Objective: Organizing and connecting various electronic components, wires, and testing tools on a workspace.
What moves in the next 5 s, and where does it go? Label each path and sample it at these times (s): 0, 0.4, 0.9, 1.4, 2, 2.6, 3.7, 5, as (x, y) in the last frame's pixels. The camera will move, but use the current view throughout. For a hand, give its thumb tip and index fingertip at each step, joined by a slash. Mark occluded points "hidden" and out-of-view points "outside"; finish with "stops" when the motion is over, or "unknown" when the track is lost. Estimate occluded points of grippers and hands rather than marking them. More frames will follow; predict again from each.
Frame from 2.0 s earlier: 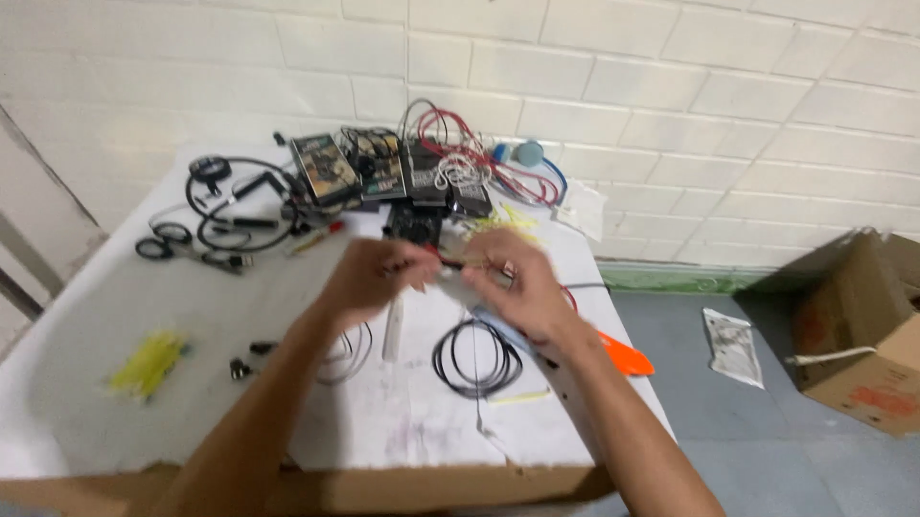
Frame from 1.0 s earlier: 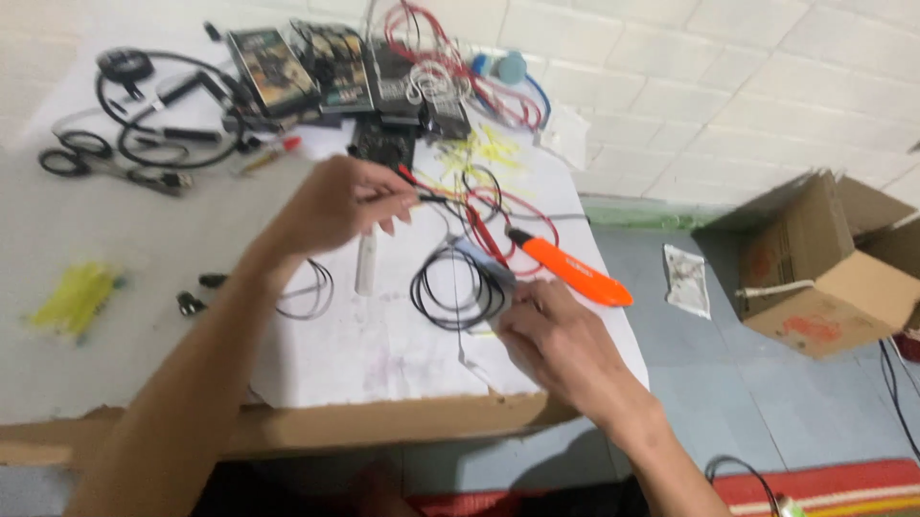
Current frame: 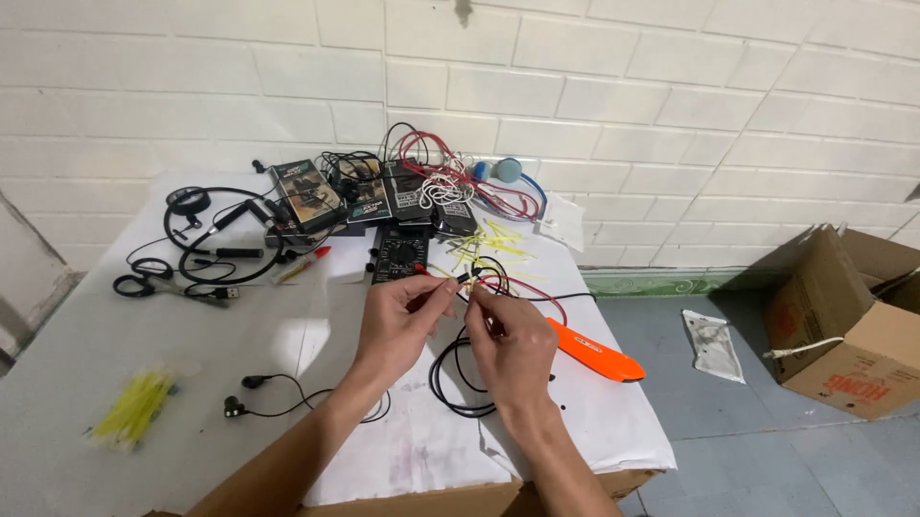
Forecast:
right hand: (472, 300)/(465, 296) (477, 306)/(471, 300) (471, 311)/(465, 300) (464, 316)/(458, 300) (467, 317)/(462, 303) (477, 315)/(472, 301) stops

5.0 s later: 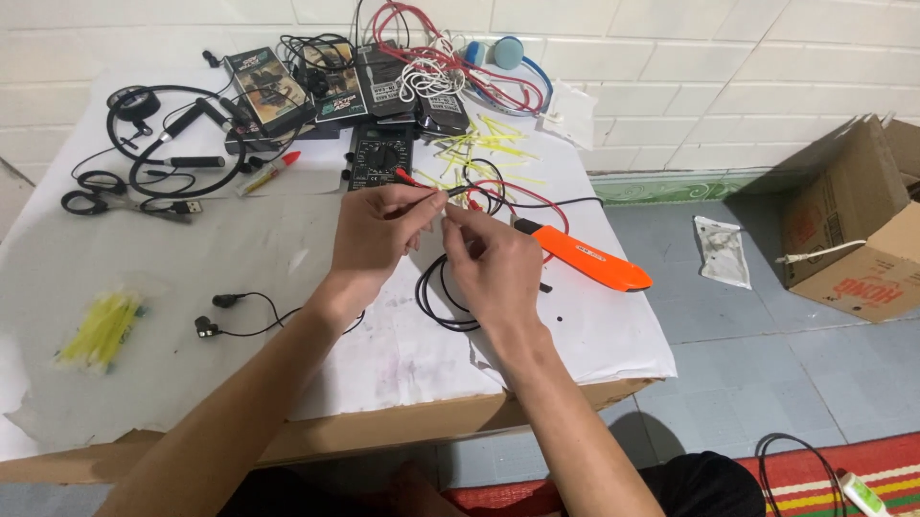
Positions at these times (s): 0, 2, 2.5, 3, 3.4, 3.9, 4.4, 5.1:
black wired earphones: (451, 192) (440, 186) (438, 187) (438, 190) (433, 194) (421, 176) (430, 184) (429, 176)
thin yellow swab stick: (447, 205) hidden hidden hidden (434, 207) (434, 193) (444, 202) (433, 200)
left hand: (441, 201)/(436, 195) (429, 186)/(427, 191) (428, 186)/(427, 190) (421, 191)/(428, 196) (423, 198)/(430, 197) (423, 193)/(437, 200) (412, 195)/(427, 196) (410, 188)/(424, 190)

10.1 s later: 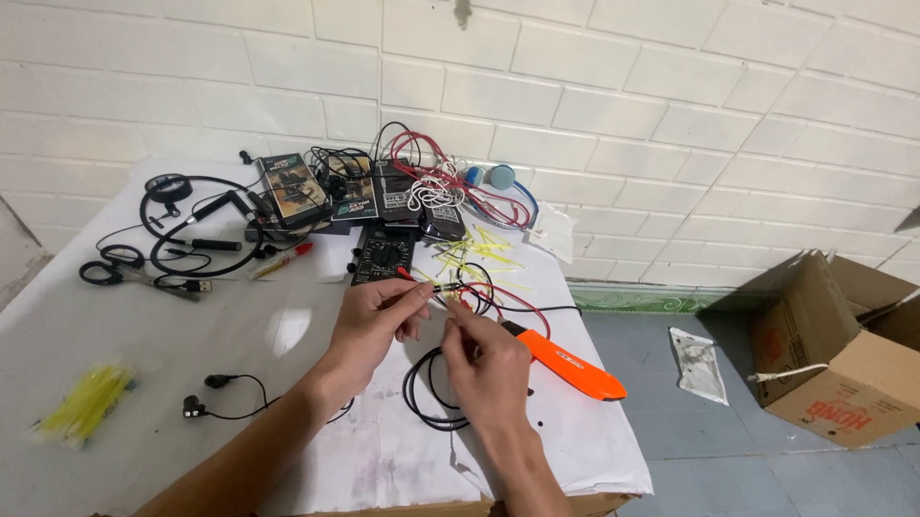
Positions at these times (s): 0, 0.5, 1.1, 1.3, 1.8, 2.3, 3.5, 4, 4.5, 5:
black wired earphones: (440, 287) (440, 290) (438, 289) (437, 290) (440, 293) (447, 292) (444, 295) (449, 297) (446, 325) (441, 328)
thin yellow swab stick: (448, 302) (456, 301) (455, 301) (450, 302) (457, 306) (461, 300) (461, 302) (463, 303) (468, 323) hidden
left hand: (425, 293)/(434, 302) (428, 294)/(437, 299) (427, 288)/(430, 304) (428, 289)/(430, 302) (430, 291)/(432, 305) (438, 292)/(442, 301) (431, 298)/(441, 296) (426, 307)/(441, 298) (429, 329)/(430, 328) (427, 332)/(425, 332)
right hand: (451, 330)/(450, 305) (459, 324)/(464, 301) (466, 324)/(463, 304) (457, 328)/(453, 306) (463, 330)/(457, 322) (470, 325)/(462, 310) (469, 327)/(463, 320) (474, 326)/(469, 314) (481, 336)/(477, 329) (465, 347)/(461, 340)

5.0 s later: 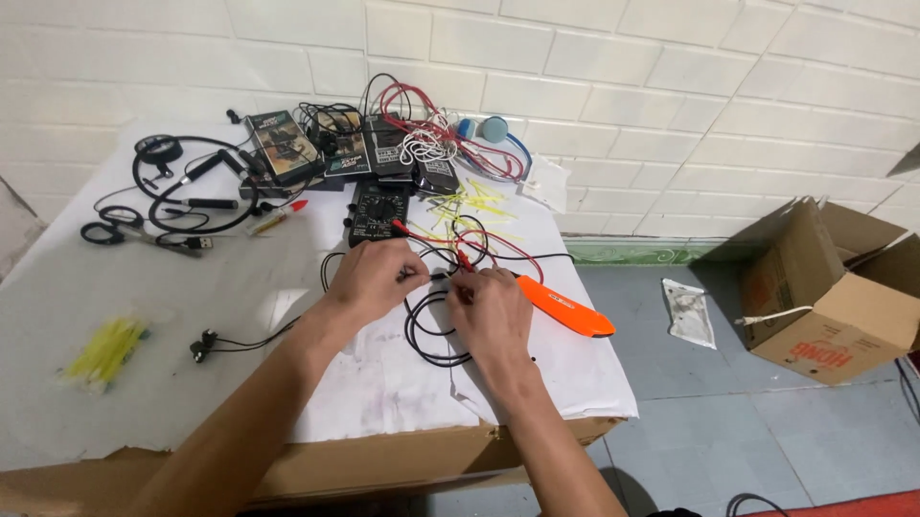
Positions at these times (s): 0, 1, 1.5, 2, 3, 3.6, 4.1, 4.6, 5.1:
right hand: (458, 292)/(454, 286) (454, 292)/(451, 284) (449, 298)/(441, 289) (440, 308)/(432, 301) (461, 296)/(454, 290) (452, 300)/(447, 290) (445, 302)/(442, 294) (454, 293)/(449, 284) (434, 306)/(433, 299)

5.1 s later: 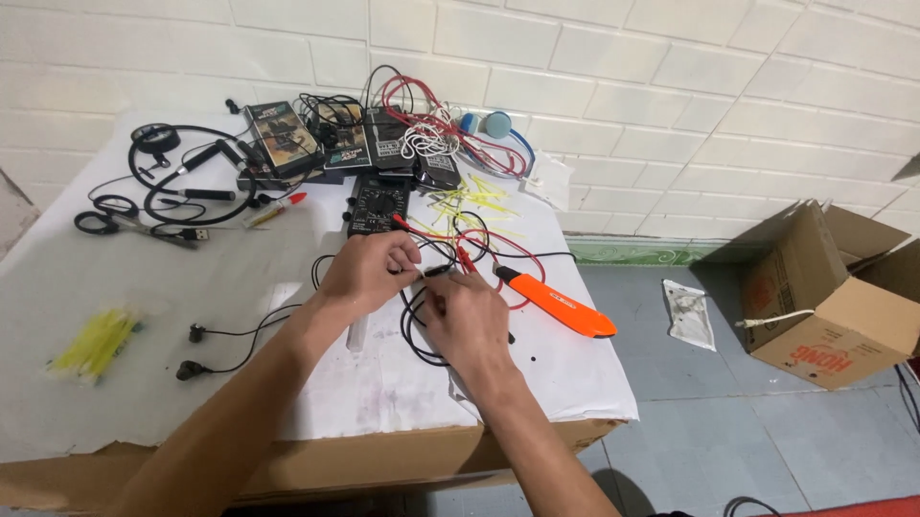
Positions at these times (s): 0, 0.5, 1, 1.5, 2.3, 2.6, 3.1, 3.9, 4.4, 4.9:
black wired earphones: (434, 271) (423, 290) (422, 291) (430, 295) (412, 312) (401, 311) (428, 302) (420, 223) (364, 273) (388, 279)
thin yellow swab stick: hidden hidden hidden hidden hidden (395, 314) (452, 296) hidden hidden hidden
light blue craft knife: hidden hidden hidden hidden hidden hidden hidden (474, 288) (501, 263) (471, 422)
left hand: (411, 278)/(413, 267) (394, 248)/(396, 250) (395, 269)/(398, 270) (401, 261)/(396, 257) (381, 240)/(380, 244) (390, 248)/(391, 249) (413, 307)/(409, 297) (399, 237)/(409, 237) (348, 267)/(341, 273) (372, 283)/(375, 293)
right hand: (431, 304)/(430, 297) (449, 294)/(444, 283) (459, 293)/(454, 284) (461, 290)/(456, 283) (429, 290)/(423, 287) (413, 320)/(408, 319) (470, 306)/(461, 304) (490, 314)/(500, 308) (509, 295)/(526, 276) (425, 409)/(418, 392)

